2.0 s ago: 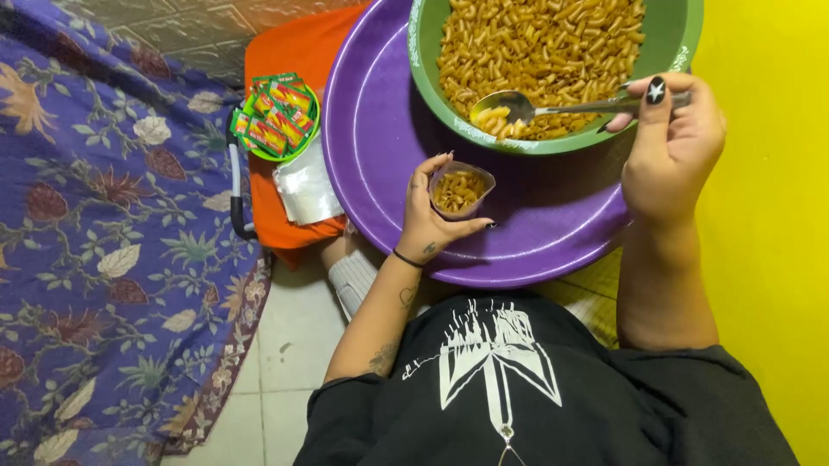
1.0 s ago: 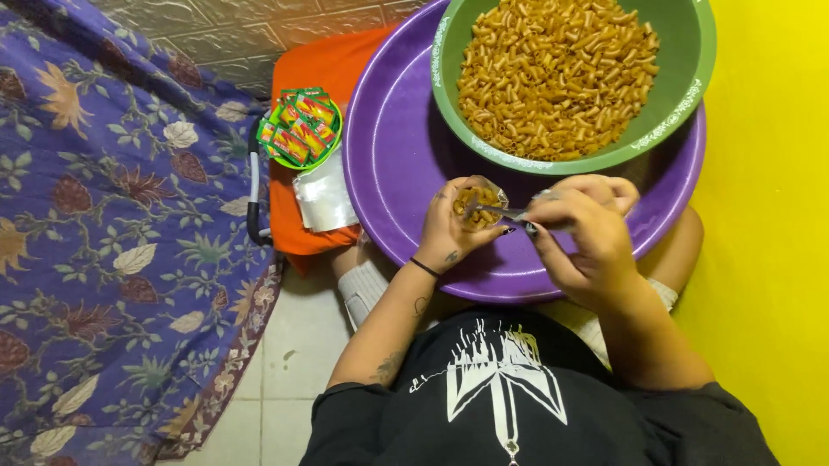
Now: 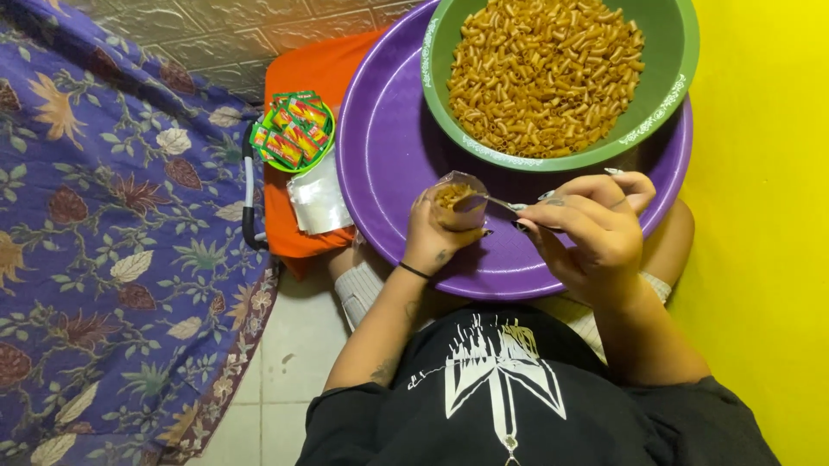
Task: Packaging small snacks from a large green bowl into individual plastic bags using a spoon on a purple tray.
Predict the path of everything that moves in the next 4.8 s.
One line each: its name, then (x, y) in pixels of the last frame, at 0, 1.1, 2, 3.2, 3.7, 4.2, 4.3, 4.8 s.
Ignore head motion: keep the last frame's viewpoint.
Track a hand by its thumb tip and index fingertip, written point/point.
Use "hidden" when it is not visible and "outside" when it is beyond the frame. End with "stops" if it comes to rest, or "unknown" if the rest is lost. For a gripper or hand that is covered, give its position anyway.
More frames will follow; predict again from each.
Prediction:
metal spoon: (508, 206) (492, 230) (505, 228) (504, 217) (589, 159) (613, 108) (613, 111) (604, 129)
small clear plastic bag of snacks: (460, 202) (468, 219) (468, 218) (464, 213) (472, 214) stops
left hand: (486, 237)/(457, 194) (488, 250)/(477, 205) (490, 251)/(480, 207) (482, 243)/(443, 196) (495, 238)/(465, 191) (490, 233)/(450, 192) (484, 232)/(447, 191) (494, 239)/(469, 184)
right hand: (522, 213)/(518, 213) (503, 234)/(498, 236) (516, 246)/(506, 241) (515, 225)/(512, 226) (640, 171)/(640, 171) (640, 102)/(638, 96) (652, 97)/(648, 90) (663, 117)/(662, 114)

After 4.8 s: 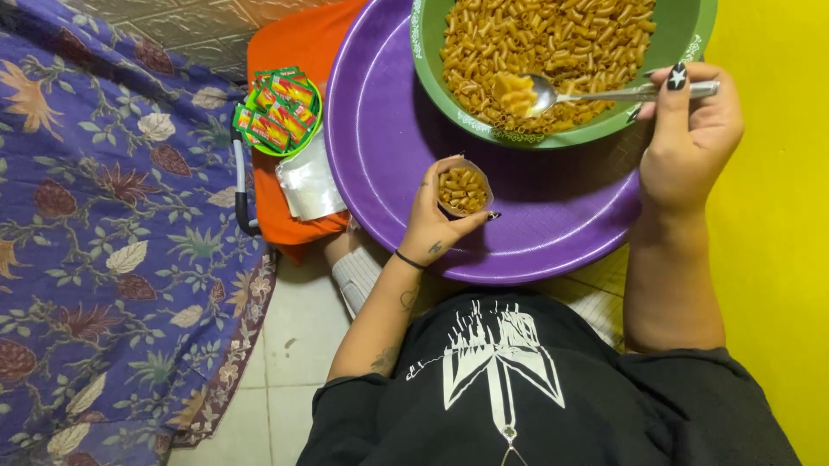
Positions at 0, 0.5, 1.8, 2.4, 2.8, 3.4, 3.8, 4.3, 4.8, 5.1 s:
metal spoon: (602, 95) (556, 144) (607, 68) (592, 70) (554, 125) (508, 185) (588, 86) (579, 96) (573, 114) (547, 146)
left hand: (487, 218)/(458, 160) (489, 217)/(460, 160) (485, 214)/(459, 162) (486, 220)/(457, 160) (483, 215)/(457, 161) (480, 207)/(460, 163) (483, 205)/(464, 165) (475, 216)/(467, 212) (476, 230)/(414, 153) (487, 213)/(448, 153)
right hand: (669, 77)/(668, 74) (601, 138)/(602, 146) (644, 55)/(637, 49) (647, 53)/(643, 52) (614, 110)/(615, 102) (546, 191)/(536, 197) (627, 86)/(621, 78) (619, 79)/(614, 73) (629, 98)/(631, 93) (604, 133)/(601, 127)

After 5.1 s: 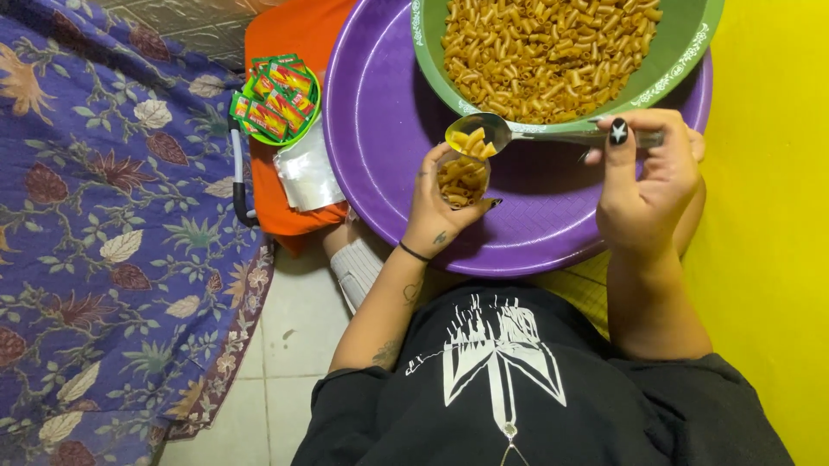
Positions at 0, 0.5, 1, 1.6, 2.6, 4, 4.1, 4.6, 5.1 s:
metal spoon: (553, 136) (520, 183) (501, 199) (507, 192) (513, 188) (612, 58) (650, 30) (635, 59) (565, 122)
left hand: (491, 205)/(452, 145) (496, 198)/(446, 138) (496, 200)/(466, 148) (498, 202)/(466, 152) (498, 203)/(465, 157) (502, 207)/(461, 147) stops
right hand: (611, 123)/(608, 117) (541, 204)/(539, 200) (511, 218)/(505, 213) (520, 213)/(516, 208) (535, 205)/(530, 201) (662, 40)/(655, 31) (702, 27)/(683, 18) (691, 38)/(681, 33) (618, 110)/(606, 103)

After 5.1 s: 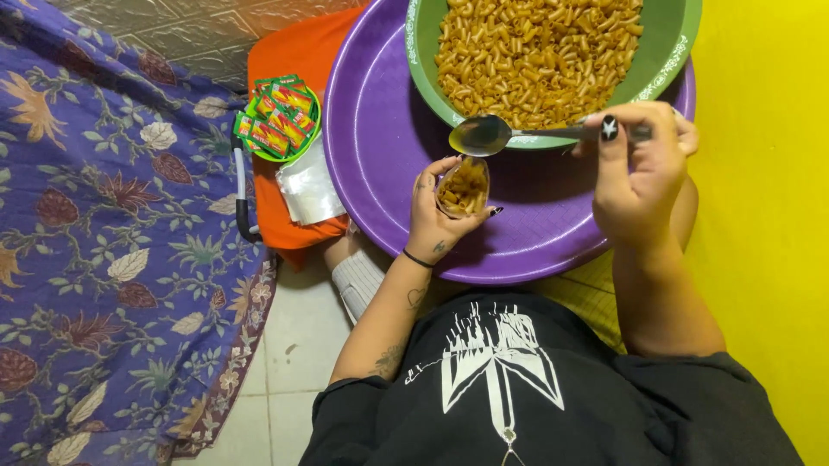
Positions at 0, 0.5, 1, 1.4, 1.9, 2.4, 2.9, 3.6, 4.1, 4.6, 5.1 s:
metal spoon: (551, 132) (514, 173) (582, 80) (583, 74) (539, 141) (500, 197) (512, 192) (584, 76) (590, 79) (553, 125) (531, 178)
right hand: (600, 119)/(588, 113) (560, 186)/(536, 188) (614, 70)/(610, 57) (634, 61)/(634, 56) (586, 131)/(585, 122) (525, 213)/(514, 212) (538, 219)/(533, 213) (619, 61)/(619, 51) (641, 57)/(645, 53) (605, 106)/(610, 99) (585, 196)/(569, 191)

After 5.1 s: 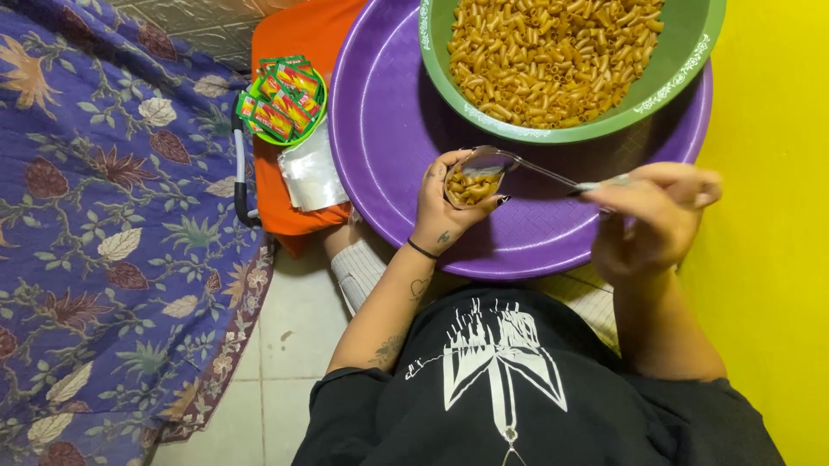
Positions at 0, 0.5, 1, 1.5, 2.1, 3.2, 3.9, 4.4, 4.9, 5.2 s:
metal spoon: (549, 175) (543, 155) (591, 91) (543, 123) (589, 94) (555, 157) (556, 177) (533, 185) (613, 186) (591, 190)
left hand: (500, 202)/(471, 156) (499, 201)/(470, 159) (505, 209)/(465, 152) (496, 201)/(464, 153) (499, 203)/(467, 157) (499, 203)/(475, 165) (491, 221)/(440, 147) (475, 220)/(493, 166) (465, 216)/(487, 136) (425, 182)/(429, 170)
right hand: (603, 197)/(589, 190) (597, 177)/(578, 177) (639, 74)/(637, 65) (601, 103)/(602, 100) (638, 81)/(645, 73) (605, 177)/(597, 171) (590, 202)/(591, 196) (565, 203)/(558, 201) (683, 220)/(683, 210) (635, 163)/(633, 166)

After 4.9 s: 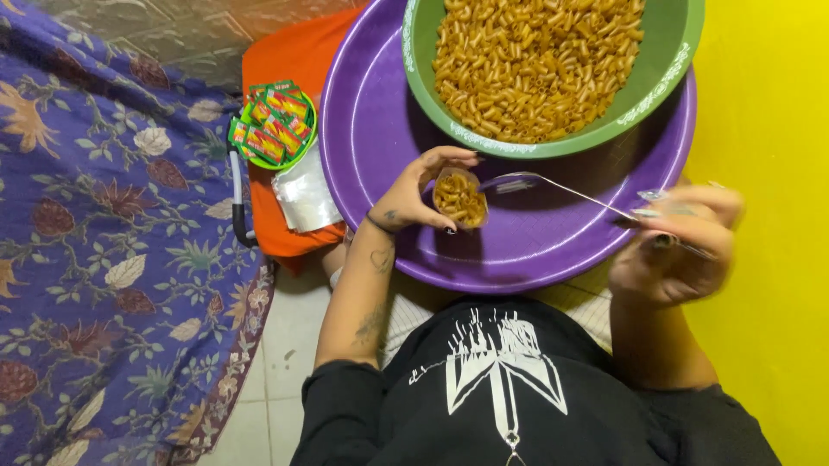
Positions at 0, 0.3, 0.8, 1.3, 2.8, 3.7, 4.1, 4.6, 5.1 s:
metal spoon: (589, 199) (573, 201) (632, 87) (588, 125) (576, 103) stops
small clear plastic bag of snacks: (460, 198) (453, 205) (453, 205) (453, 205) (401, 101) (396, 107) (397, 105) (379, 102) (379, 102)
left hand: (453, 232)/(469, 154) (411, 202)/(415, 189) (426, 209)/(421, 218) (446, 204)/(422, 207) (387, 111)/(371, 125) (374, 113)/(374, 128) (375, 117)/(375, 132) (345, 165)/(346, 182) (356, 224)/(340, 216)
right hand: (655, 231)/(655, 220) (611, 174)/(611, 176) (676, 95)/(670, 92) (598, 132)/(617, 101) (430, 127)/(432, 121) (423, 94)/(424, 73) (428, 90)/(418, 75) (420, 127)/(419, 112) (432, 231)/(431, 220)

